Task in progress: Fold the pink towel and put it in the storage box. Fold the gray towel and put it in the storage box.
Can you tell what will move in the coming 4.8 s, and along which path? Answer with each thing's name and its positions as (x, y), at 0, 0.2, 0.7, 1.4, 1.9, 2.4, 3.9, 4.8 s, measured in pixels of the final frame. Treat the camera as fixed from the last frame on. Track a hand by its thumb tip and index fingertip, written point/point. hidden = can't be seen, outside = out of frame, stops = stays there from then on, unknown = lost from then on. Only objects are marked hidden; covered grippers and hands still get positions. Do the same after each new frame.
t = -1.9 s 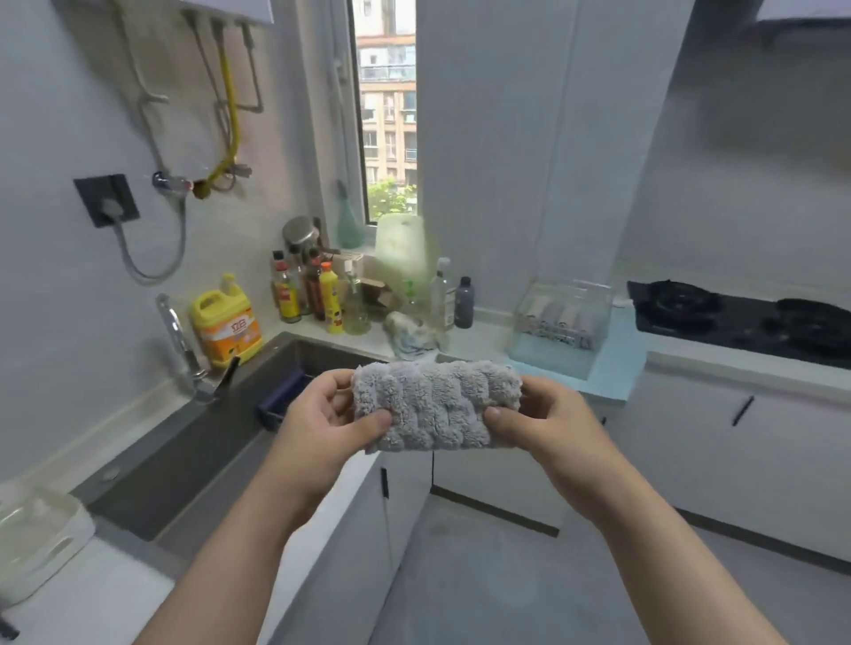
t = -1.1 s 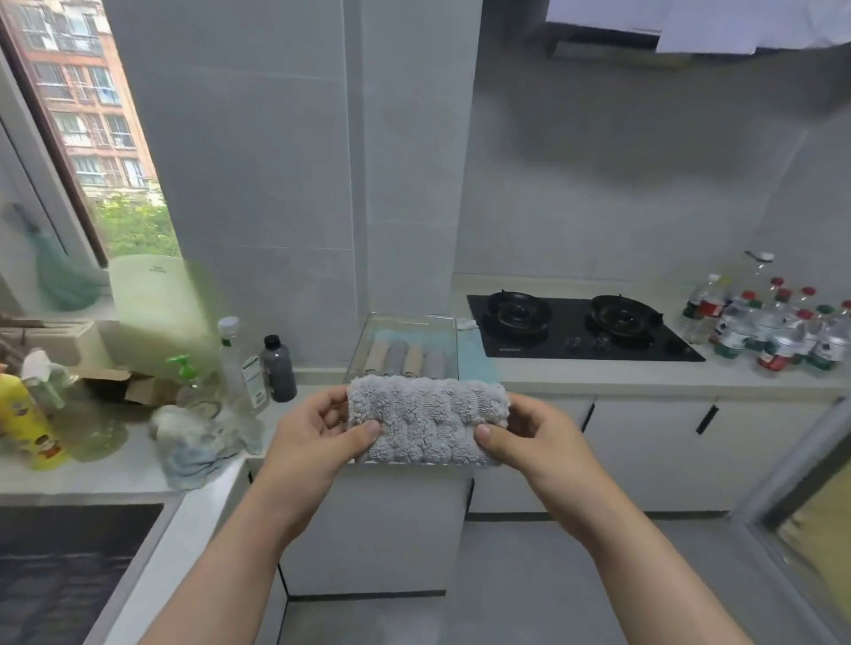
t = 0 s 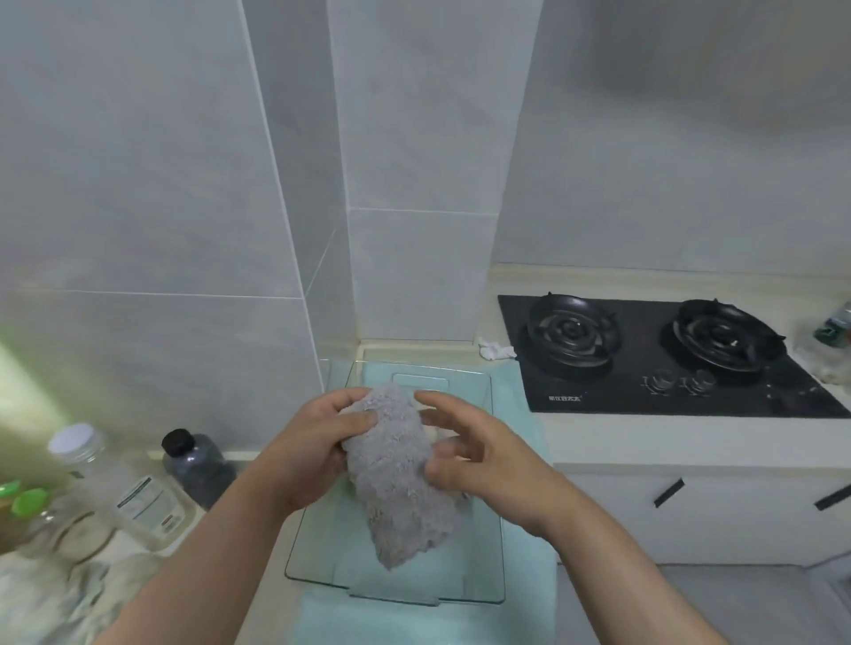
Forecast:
gray textured towel: (396, 476) (386, 471) (382, 528) (347, 538) (338, 533) (344, 540) outside hidden
left hand: (376, 419)/(389, 405) (386, 405)/(392, 396) (330, 435)/(334, 438) (314, 426)/(329, 451) (305, 422)/(327, 424) (299, 421)/(322, 422) outside unknown
right hand: (423, 468)/(412, 401) (396, 464)/(386, 397) (370, 518)/(377, 466) (343, 504)/(359, 473) (341, 470)/(319, 488) (337, 480)/(325, 490) (313, 604)/(261, 550) unknown

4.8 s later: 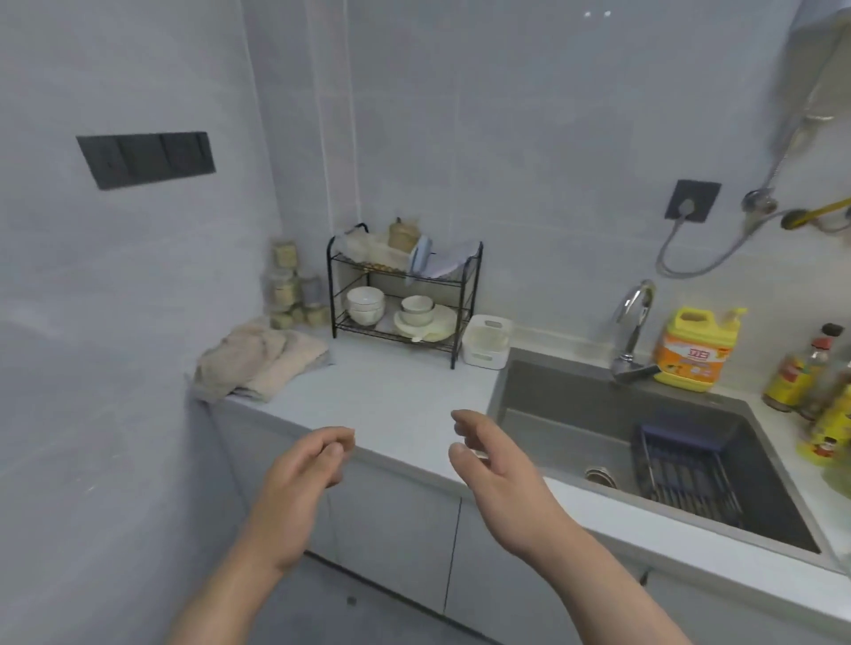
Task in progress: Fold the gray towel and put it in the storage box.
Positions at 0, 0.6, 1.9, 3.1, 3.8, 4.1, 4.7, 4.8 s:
pink textured towel: (239, 356) (239, 356) (244, 356) (195, 357) (271, 367) (311, 339) (331, 399) (328, 402)
left hand: (335, 452)/(355, 438) (198, 380)/(220, 378) (248, 311)/(257, 309) (206, 291)/(210, 295) (272, 293)/(269, 297) (297, 284)/(297, 288) (297, 402)/(286, 400) (305, 395)/(295, 399)
right hand: (455, 441)/(449, 407) (297, 367)/(292, 355) (275, 323)/(278, 323) (236, 343)/(239, 342) (339, 337)/(332, 326) (379, 320)/(379, 316) (369, 429)/(370, 430) (359, 434)/(368, 438)

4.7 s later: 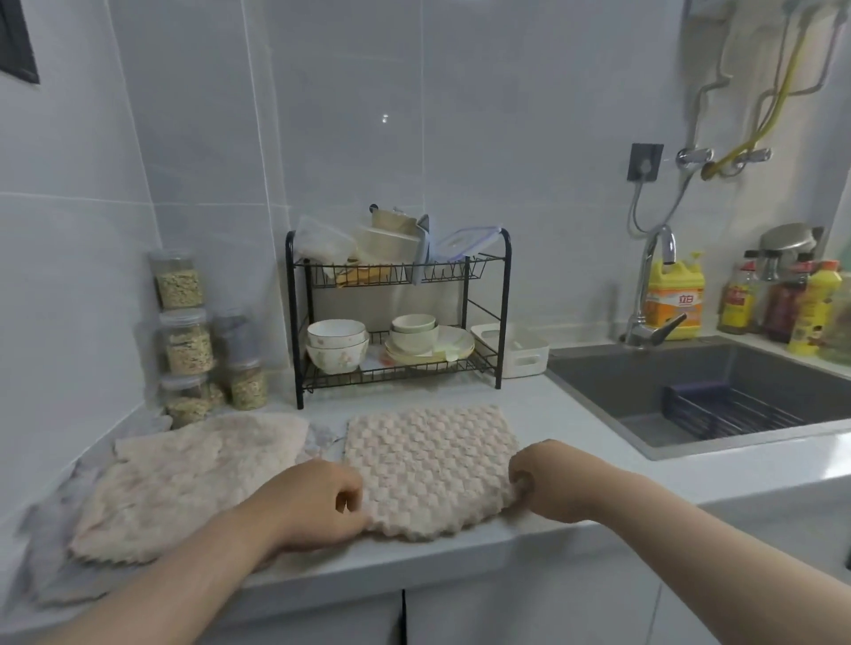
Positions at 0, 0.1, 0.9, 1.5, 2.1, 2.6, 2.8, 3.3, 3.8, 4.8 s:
pink textured towel: (432, 468) (430, 476) (434, 472) (434, 487) (440, 475) (437, 488) (436, 488) (434, 493) (440, 487) (493, 473)
left hand: (367, 508)/(341, 515) (383, 483)/(357, 505) (376, 422)/(368, 412) (354, 411)/(358, 409) (342, 441)/(345, 441) (329, 519)/(339, 518) (328, 526)/(333, 531) (345, 512)/(351, 527) (371, 517)/(372, 489) (491, 497)/(463, 446)
right hand: (532, 487)/(524, 493) (527, 504)/(530, 509) (491, 417)/(491, 409) (487, 393)/(480, 395) (531, 414)/(526, 420) (559, 485)/(542, 492) (558, 497)/(542, 501) (548, 487)/(558, 502) (510, 458)/(522, 462) (564, 438)/(558, 436)

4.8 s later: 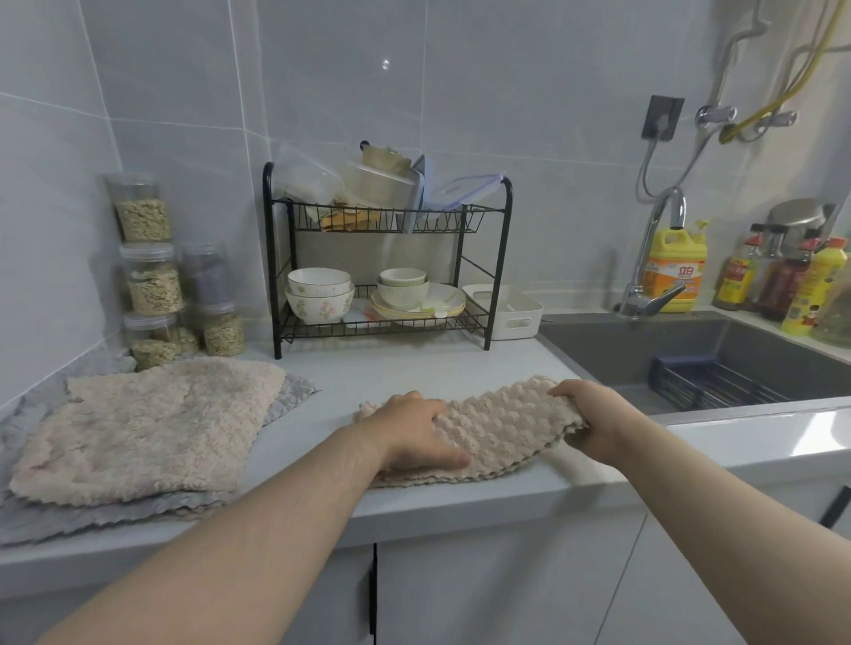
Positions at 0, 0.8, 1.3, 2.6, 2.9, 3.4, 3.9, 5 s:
pink textured towel: (476, 432) (417, 443) (437, 423) (401, 425) (406, 428) (404, 431) (412, 430) (413, 423)
left hand: (472, 456)/(446, 404) (309, 432)/(331, 420) (309, 433)/(328, 429) (366, 426)/(368, 396) (373, 429)/(385, 401) (381, 416)/(371, 403) (391, 438)/(380, 399) (390, 419)/(364, 384)
right hand: (553, 400)/(546, 399) (410, 405)/(422, 409) (395, 447)/(388, 445) (437, 433)/(443, 437) (450, 430)/(435, 418) (447, 405)/(440, 392) (437, 440)/(439, 410) (442, 425)/(446, 403)

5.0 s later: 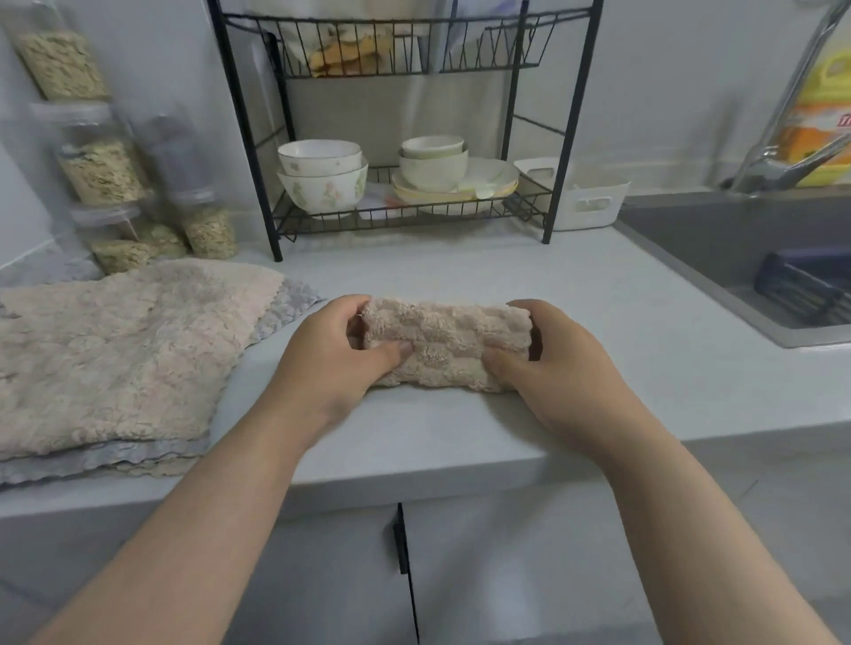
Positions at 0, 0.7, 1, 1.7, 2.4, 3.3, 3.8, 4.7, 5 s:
pink textured towel: (445, 344) (464, 302) outside hidden hidden hidden hidden outside outside
left hand: (412, 340)/(376, 290) (412, 318)/(425, 270) (601, 7)/outside unknown
right hand: (487, 348)/(492, 316) (527, 298)/(514, 279) outside unknown

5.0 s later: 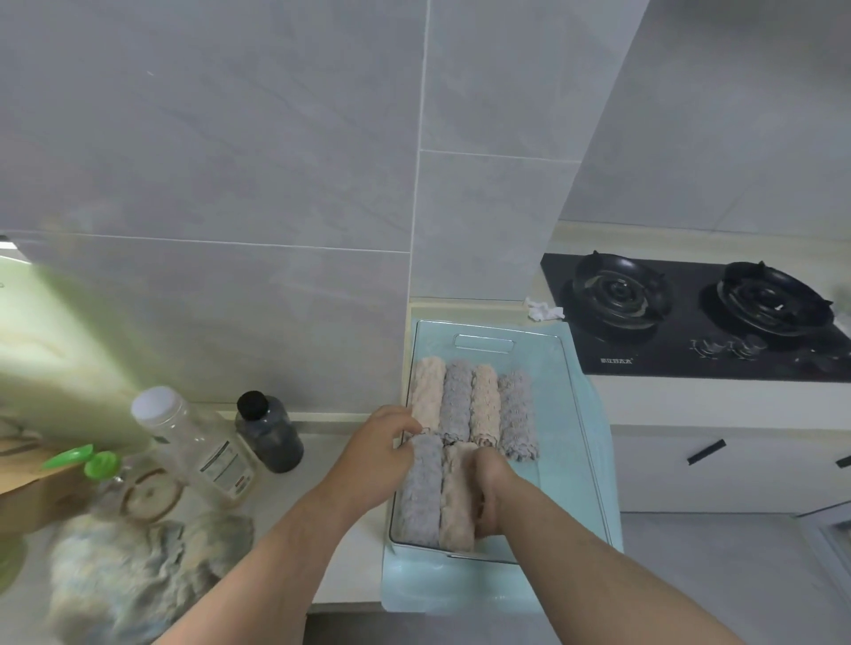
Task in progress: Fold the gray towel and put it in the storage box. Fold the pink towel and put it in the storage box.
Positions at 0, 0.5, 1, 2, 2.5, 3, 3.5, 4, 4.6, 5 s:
left hand: (401, 444)/(423, 432) (391, 459)/(423, 437) (387, 406)/(405, 388) (429, 639)/(450, 566) unknown
right hand: (467, 462)/(442, 482) (438, 466)/(420, 484) (467, 454)/(459, 452) (588, 407)/(579, 411) unknown

